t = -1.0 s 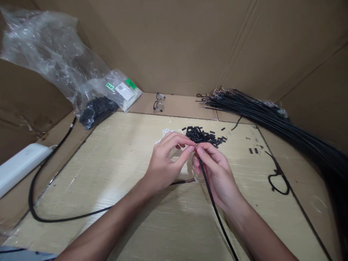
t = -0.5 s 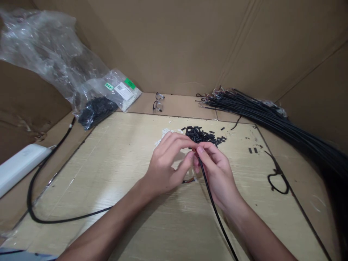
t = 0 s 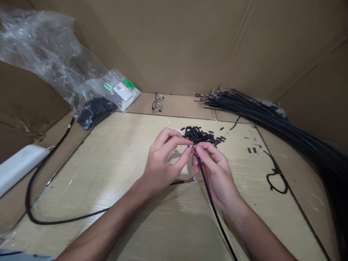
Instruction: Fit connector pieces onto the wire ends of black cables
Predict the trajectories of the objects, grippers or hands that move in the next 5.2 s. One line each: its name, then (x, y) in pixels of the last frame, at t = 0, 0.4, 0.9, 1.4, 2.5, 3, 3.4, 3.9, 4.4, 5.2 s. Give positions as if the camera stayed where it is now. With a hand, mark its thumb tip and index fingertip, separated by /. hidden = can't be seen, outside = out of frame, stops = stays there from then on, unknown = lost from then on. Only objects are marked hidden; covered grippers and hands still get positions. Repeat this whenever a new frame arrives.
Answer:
left hand: (189, 147)/(192, 145) (192, 150)/(193, 150) (197, 151)/(194, 148) (197, 150)/(195, 149) (194, 149)/(193, 144) (195, 149)/(194, 145) (197, 151)/(196, 148) (197, 153)/(196, 149) stops
right hand: (195, 146)/(195, 151) (195, 149)/(192, 152) (193, 150)/(195, 159) (191, 155)/(191, 158) (191, 154)/(189, 155) (192, 155)/(189, 154) (192, 154)/(189, 154) (190, 153)/(189, 151) (190, 151)/(191, 154) (190, 154)/(191, 156)

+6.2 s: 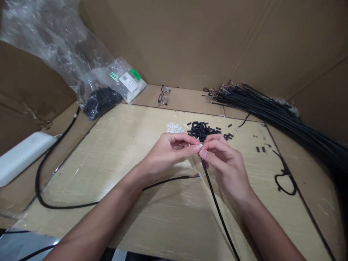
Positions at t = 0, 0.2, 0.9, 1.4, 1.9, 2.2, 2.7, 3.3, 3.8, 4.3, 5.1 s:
small white connector housing: (201, 146) (202, 146) (203, 146) (203, 145) (202, 145) (202, 145) (203, 146) (204, 147) (202, 146) (201, 146) (194, 136)
left hand: (208, 151)/(202, 148) (211, 153)/(203, 152) (213, 149)/(204, 154) (210, 149)/(205, 153) (210, 148)/(205, 152) (211, 147)/(206, 151) (211, 149)/(204, 150) (210, 150)/(203, 151) (205, 147)/(200, 148) (202, 147)/(199, 149) (193, 136)/(191, 137)
right hand: (198, 149)/(201, 153) (200, 150)/(202, 155) (202, 151)/(203, 155) (204, 151)/(207, 156) (201, 150)/(203, 154) (200, 150)/(202, 153) (199, 151)/(204, 156) (198, 151)/(198, 153) (200, 148)/(200, 151) (197, 148)/(200, 152) (194, 150)/(195, 156)

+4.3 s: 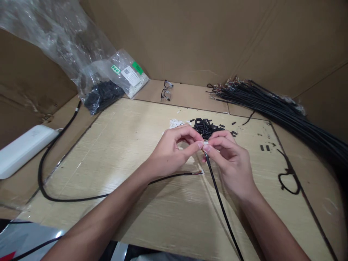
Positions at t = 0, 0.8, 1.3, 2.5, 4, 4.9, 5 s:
black cable with colored wire ends: (220, 200) (220, 200) (227, 202) (226, 195) (232, 194) (230, 195) (229, 196)
small white connector housing: (206, 143) (199, 132) (200, 131) (196, 120) (199, 120) (197, 127) (195, 128)
left hand: (206, 143)/(203, 146) (198, 132)/(196, 134) (213, 141)/(202, 141) (204, 129)/(198, 128) (200, 125)/(196, 124) (203, 134)/(202, 131) (204, 134)/(202, 134)
right hand: (202, 144)/(204, 149) (199, 146)/(199, 153) (202, 143)/(198, 149) (202, 144)/(202, 156) (206, 143)/(203, 155) (201, 151)/(198, 166) (201, 153)/(198, 169)

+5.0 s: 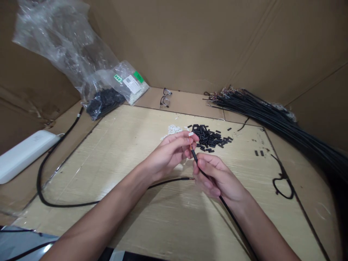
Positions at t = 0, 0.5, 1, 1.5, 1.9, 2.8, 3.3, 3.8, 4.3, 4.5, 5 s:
black cable with colored wire ends: (222, 199) (229, 200) (227, 199) (225, 199) (223, 197) (222, 199) (218, 199) stops
small white connector housing: (191, 134) (201, 129) (199, 130) (199, 130) (199, 126) (195, 129) (194, 133) (198, 141) (198, 141) (199, 142) (199, 145)
left hand: (199, 140)/(198, 140) (198, 138)/(200, 138) (200, 138)/(199, 143) (204, 150)/(195, 157) (196, 135)/(196, 133) (198, 136)/(197, 137) (203, 137)/(198, 142) (211, 149)/(200, 148) (203, 145)/(198, 146) (205, 147)/(203, 144) (202, 147)/(201, 148)
right hand: (197, 158)/(194, 173) (210, 156)/(209, 173) (207, 156)/(205, 172) (205, 156)/(202, 173) (201, 150)/(200, 163) (196, 150)/(195, 163) (199, 147)/(199, 152) (197, 148)/(202, 149) (198, 148)/(200, 152) (200, 149)/(201, 154) (200, 150)/(200, 153)

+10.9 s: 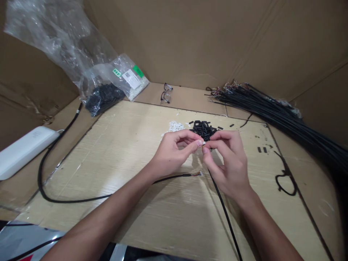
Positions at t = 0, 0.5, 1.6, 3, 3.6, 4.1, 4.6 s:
left hand: (206, 144)/(204, 144) (213, 146)/(205, 145) stops

